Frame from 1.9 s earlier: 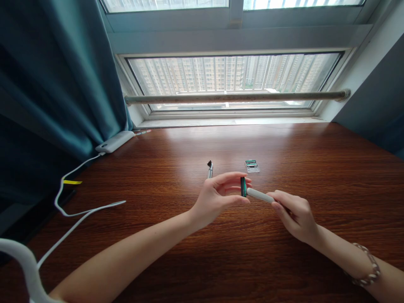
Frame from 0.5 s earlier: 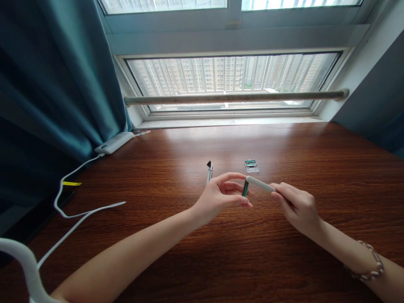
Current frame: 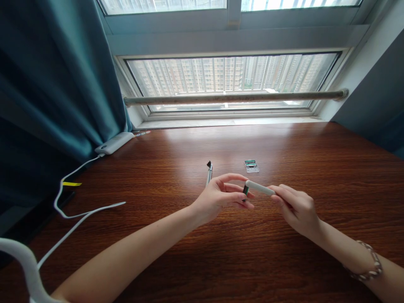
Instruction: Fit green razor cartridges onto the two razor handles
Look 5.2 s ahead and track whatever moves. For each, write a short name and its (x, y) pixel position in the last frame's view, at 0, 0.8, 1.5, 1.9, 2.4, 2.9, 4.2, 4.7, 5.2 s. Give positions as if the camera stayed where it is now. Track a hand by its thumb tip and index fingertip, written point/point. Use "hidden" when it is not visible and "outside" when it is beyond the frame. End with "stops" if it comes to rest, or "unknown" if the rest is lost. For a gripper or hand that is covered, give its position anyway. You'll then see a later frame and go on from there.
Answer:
left hand: (246, 197)/(249, 181) (247, 195)/(250, 187) (241, 185)/(243, 179) (240, 183)/(241, 180) (243, 188)/(246, 192) (242, 185)/(244, 188) (246, 193)/(245, 187) (246, 193)/(246, 180) (250, 204)/(249, 180)

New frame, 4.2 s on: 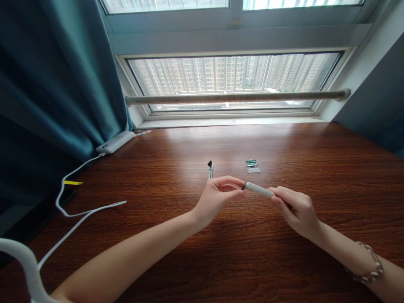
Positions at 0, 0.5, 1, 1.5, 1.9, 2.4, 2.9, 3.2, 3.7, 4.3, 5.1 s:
green razor cartridge: (244, 186) (244, 184) (248, 189) (247, 185) (246, 185) (246, 187) (245, 185) (241, 182) (240, 187) (245, 194) (245, 183)
left hand: (247, 194)/(247, 187) (247, 194)/(247, 180) (251, 205)/(251, 180) (252, 199)/(251, 176) (250, 198)/(250, 179) (252, 200)/(254, 194) (247, 194)/(252, 184) (244, 189)/(249, 179) (246, 192)/(250, 190) (253, 200)/(256, 200) (243, 186)/(251, 180)

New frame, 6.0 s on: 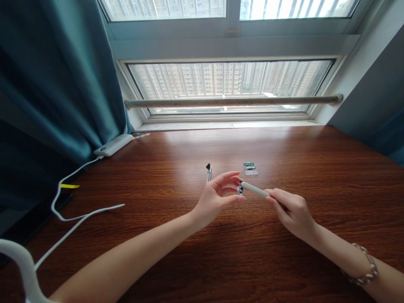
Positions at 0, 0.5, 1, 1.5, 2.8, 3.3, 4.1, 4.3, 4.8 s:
white toothbrush: (267, 194) (266, 193) (266, 194) (265, 195) (267, 198) (267, 195) (282, 183) stops
left hand: (244, 199)/(241, 174) (244, 201)/(235, 173) (245, 207)/(239, 174) (244, 206)/(241, 176) (247, 200)/(250, 193) (246, 198)/(252, 193) (237, 185)/(237, 179) (239, 186)/(237, 181) (239, 187)/(241, 184)
right hand: (269, 199)/(262, 196) (269, 199)/(263, 194) (268, 198)/(264, 193) (267, 200)/(262, 194) (270, 201)/(261, 197) (268, 198)/(260, 195) (277, 180)/(272, 173) stops

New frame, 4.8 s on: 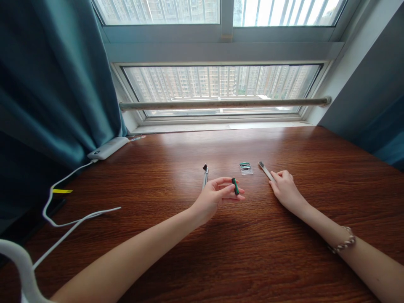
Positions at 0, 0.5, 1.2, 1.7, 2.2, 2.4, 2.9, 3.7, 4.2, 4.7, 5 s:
green razor cartridge: (235, 187) (232, 183) (234, 178) (237, 175) (239, 168) (236, 172) (232, 183) (241, 175) stops
silver and black razor handle: (206, 179) (206, 179) (206, 180) (216, 177) (225, 184) (225, 186) (222, 188) (232, 192) (232, 193) stops
left hand: (235, 186)/(237, 184) (231, 181)/(239, 180) (211, 173)/(205, 173) (224, 175)/(216, 175) (231, 178)/(233, 182) (234, 182)/(232, 186) (230, 179)/(228, 193) (231, 181)/(242, 203) (233, 185)/(238, 206) (234, 187)/(237, 208) (236, 188)/(238, 208)
right hand: (270, 180)/(269, 175) (232, 192)/(230, 177) (234, 186)/(235, 174) (235, 182)/(237, 172) (241, 174)/(236, 167) (242, 176)/(232, 169) (233, 192)/(231, 177) (248, 181)/(236, 170) (248, 182)/(236, 170) stops

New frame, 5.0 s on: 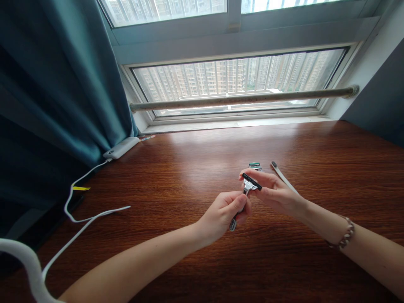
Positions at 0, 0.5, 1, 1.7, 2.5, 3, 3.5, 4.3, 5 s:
green razor cartridge: (252, 182) (252, 183) (253, 183) (253, 183) (253, 184) (253, 183) (253, 182) (228, 166) (230, 168)
silver and black razor handle: (240, 205) (240, 205) (240, 205) (240, 205) (240, 205) (240, 205) (239, 203) (220, 187) (223, 190)
clear case of spare cartridges: (255, 168) (255, 168) (255, 168) (255, 168) (255, 168) (255, 168) (255, 168) (256, 169) (298, 157)
left hand: (245, 194)/(247, 216) (247, 195)/(247, 216) (246, 195)/(247, 216) (246, 196)/(247, 217) (246, 198)/(247, 218) (245, 194)/(247, 215) (244, 192)/(245, 212) (224, 171)/(224, 183) (226, 172)/(229, 181)
right hand: (258, 190)/(243, 173) (258, 192)/(244, 174) (259, 190)/(244, 175) (259, 192)/(243, 176) (259, 192)/(243, 177) (259, 192)/(245, 176) (259, 194)/(245, 177) (257, 177)/(255, 158) (303, 163)/(304, 139)

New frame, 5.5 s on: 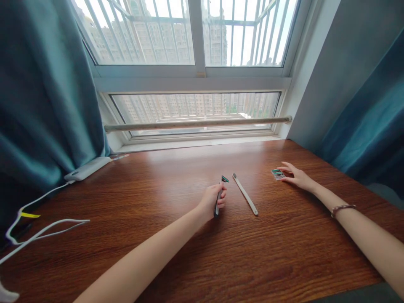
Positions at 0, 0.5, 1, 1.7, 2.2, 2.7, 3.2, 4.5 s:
green razor cartridge: (225, 179) (222, 180) (216, 179) (249, 169) (261, 168) (257, 168) stops
white toothbrush: (246, 194) (246, 194) (249, 194) (275, 181) (278, 184) (275, 182) (276, 183) (272, 183)
silver and black razor handle: (219, 198) (220, 200) (216, 200) (253, 186) (269, 185) (263, 182) (265, 181) (261, 181)
left hand: (225, 182)/(226, 189) (225, 184)/(226, 189) (222, 187)/(224, 189) (255, 176)/(254, 178) (269, 173)/(267, 174) (267, 174)/(266, 176) (268, 175)/(267, 176) (262, 180)/(266, 178)
right hand: (282, 179)/(281, 163) (277, 176)/(277, 162) (247, 193)/(247, 193) (274, 182)/(272, 180) (275, 176)/(275, 174) (268, 187)/(267, 185) (268, 185)/(267, 184) (266, 182)/(266, 179)

